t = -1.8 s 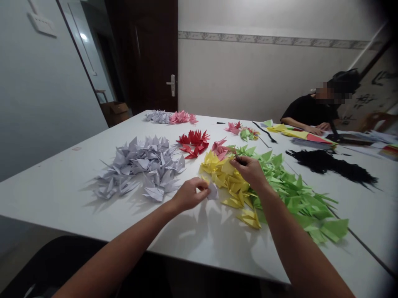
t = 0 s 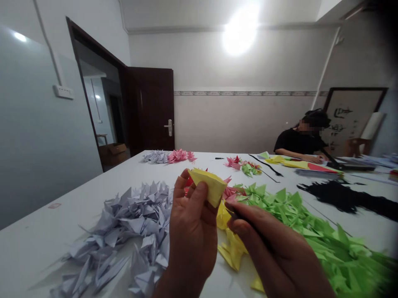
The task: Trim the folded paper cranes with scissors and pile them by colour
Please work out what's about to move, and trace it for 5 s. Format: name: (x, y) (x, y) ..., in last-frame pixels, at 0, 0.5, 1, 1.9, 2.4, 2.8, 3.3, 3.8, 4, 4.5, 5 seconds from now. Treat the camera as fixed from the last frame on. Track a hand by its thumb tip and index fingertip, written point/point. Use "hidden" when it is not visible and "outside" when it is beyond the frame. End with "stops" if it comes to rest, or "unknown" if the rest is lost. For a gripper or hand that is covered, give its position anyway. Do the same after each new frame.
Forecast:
small black scissors: (239, 219) (248, 226) (266, 232) (289, 232) (274, 223) (271, 220) (275, 216) (238, 246) (238, 253) (239, 252) (236, 252)
yellow paper crane: (210, 185) (246, 198) hidden hidden hidden hidden (198, 223) (188, 260) stops
yellow paper crane: hidden hidden hidden hidden hidden hidden (247, 276) (231, 259) (236, 270) (225, 260) (220, 244)
left hand: (204, 181)/(193, 170) (211, 192)/(193, 176) (224, 195)/(199, 179) (239, 221)/(256, 224) (240, 220)/(260, 224) (244, 224)/(262, 231) (190, 229)/(191, 204) (200, 233)/(201, 216) (229, 256)/(232, 236) (222, 249)/(219, 248) (230, 253)/(225, 249)
right hand: (235, 222)/(223, 202) (251, 236)/(233, 212) (264, 241)/(243, 211) (286, 245)/(272, 213) (282, 232)/(259, 216) (286, 230)/(262, 212) (255, 219)/(250, 201) (234, 249)/(232, 248) (236, 252)/(234, 255) (227, 249)/(224, 245) (224, 251)/(223, 239)

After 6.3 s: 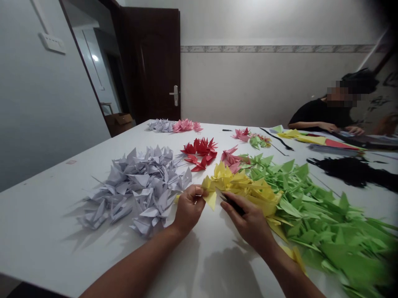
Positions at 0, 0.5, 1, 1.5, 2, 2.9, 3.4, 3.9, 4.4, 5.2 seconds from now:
small black scissors: (231, 203) (231, 206) (263, 191) (251, 195) (235, 213) (223, 204) (224, 205) (228, 204) (225, 207) (265, 213)
yellow paper crane: (210, 197) (218, 203) (192, 189) (187, 192) (187, 192) (187, 192) (187, 192) (187, 192) (187, 192) hidden
yellow paper crane: hidden hidden (254, 192) (236, 180) (206, 186) (212, 201) (214, 202) (199, 182) (205, 188) (192, 191)
left hand: (206, 197)/(206, 198) (210, 207)/(216, 208) (182, 189)/(192, 188) (212, 202)/(217, 185) (211, 195)/(209, 193) (206, 203)/(217, 196) (208, 203)/(219, 196) (206, 185)/(202, 184) (212, 191)/(210, 189) (200, 189)/(201, 178)
right hand: (224, 202)/(220, 193) (223, 204)/(217, 200) (254, 186)/(256, 178) (248, 192)/(244, 185) (220, 210)/(220, 200) (223, 207)/(215, 202) (222, 206)/(214, 201) (223, 205)/(218, 196) (220, 208)/(213, 204) (250, 221)/(258, 226)

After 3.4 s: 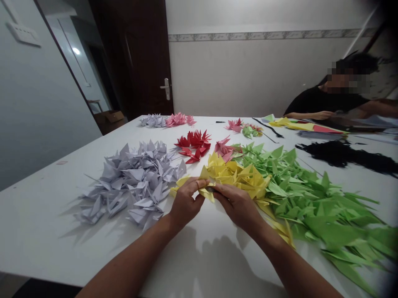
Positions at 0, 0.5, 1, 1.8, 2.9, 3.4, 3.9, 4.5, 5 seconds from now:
small black scissors: (216, 191) (220, 190) (217, 193) (253, 196) (218, 196) (217, 198) (225, 192) (219, 194) (261, 176)
yellow paper crane: (206, 190) (192, 172) (197, 177) (185, 181) hidden hidden hidden hidden hidden
yellow paper crane: hidden hidden hidden (244, 212) (201, 181) (197, 182) (205, 189) (213, 191) (175, 174)
left hand: (201, 191)/(211, 183) (198, 174)/(195, 174) (203, 179)/(202, 178) (193, 178)/(193, 169) (201, 182)/(200, 180) (203, 185)/(202, 181) (201, 193)/(206, 191) (205, 195)/(212, 200) (174, 172)/(173, 165)
right hand: (214, 192)/(207, 189) (215, 191)/(210, 184) (212, 194)/(206, 191) (241, 204)/(248, 207) (209, 198)/(205, 199) (208, 197)/(208, 205) (216, 192)/(212, 193) (214, 193)/(209, 195) (250, 173)/(253, 169)

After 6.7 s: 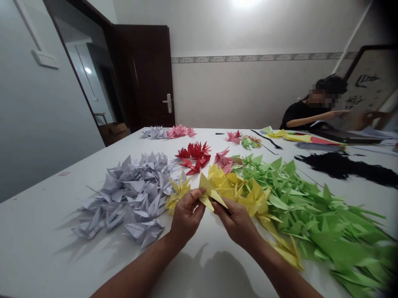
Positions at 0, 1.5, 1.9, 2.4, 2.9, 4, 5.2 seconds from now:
small black scissors: (223, 207) (251, 191) (255, 197) (252, 189) (240, 191) (224, 207) (229, 203)
yellow paper crane: (210, 193) (185, 174) (174, 181) (164, 192) stops
yellow paper crane: hidden hidden (248, 209) (229, 196) (213, 194) (206, 200) (213, 201)
left hand: (205, 203)/(205, 191) (185, 181)/(177, 168) (165, 187)/(171, 171) (215, 213)/(217, 197) (214, 206)/(205, 189) (212, 207)/(208, 190) (203, 189)/(205, 190)
right hand: (214, 203)/(213, 212) (236, 190)/(238, 184) (242, 200)/(247, 205) (238, 190)/(241, 191) (231, 187)/(229, 184) (217, 205)/(210, 198) (222, 200)/(217, 196)

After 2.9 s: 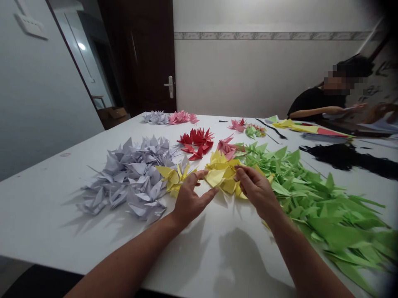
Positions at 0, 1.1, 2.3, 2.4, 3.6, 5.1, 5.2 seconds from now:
small black scissors: (244, 175) (226, 190) (231, 186) (250, 176) (244, 184) (228, 188) (227, 189)
yellow paper crane: (216, 177) (208, 183) (216, 184) (197, 163) (171, 170) stops
yellow paper crane: hidden hidden hidden hidden (222, 189) (214, 186) (216, 186)
left hand: (216, 189)/(208, 173) (215, 190)/(211, 173) (206, 172)/(208, 173) (194, 164)/(189, 158) (223, 201)/(219, 179) (208, 186)/(211, 192) (208, 186)/(211, 193)
right hand: (235, 170)/(232, 169) (219, 188)/(213, 181) (225, 184)/(219, 180) (239, 174)/(236, 168) (232, 185)/(230, 181) (218, 187)/(216, 188) (218, 187)/(216, 189)

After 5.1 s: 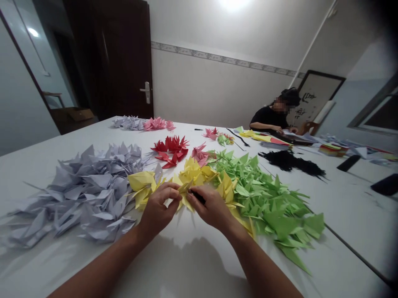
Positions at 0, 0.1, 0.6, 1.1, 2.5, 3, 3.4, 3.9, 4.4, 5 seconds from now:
small black scissors: (197, 196) (197, 196) (196, 197) (197, 196) (198, 198) (197, 197) (201, 195) (194, 199) (196, 197) (205, 192)
yellow paper crane: (184, 195) (185, 195) (185, 195) (186, 194) (185, 195) (185, 194) (176, 181) (179, 183) (176, 182) (132, 167)
left hand: (178, 195)/(180, 202) (178, 196)/(180, 202) (179, 197)/(182, 204) (179, 198)/(182, 204) (181, 200)/(183, 205) (181, 200)/(183, 204) (175, 182)/(171, 185) (179, 188)/(174, 188) (176, 185)/(170, 183) (131, 171)/(134, 158)
right hand: (189, 195)/(187, 197) (188, 196)/(187, 198) (188, 196)/(188, 200) (188, 196)/(188, 199) (190, 195)/(188, 199) (190, 194)/(189, 201) (190, 193)/(189, 198) (185, 199)/(179, 201) (188, 196)/(183, 201) (197, 192)/(199, 194)

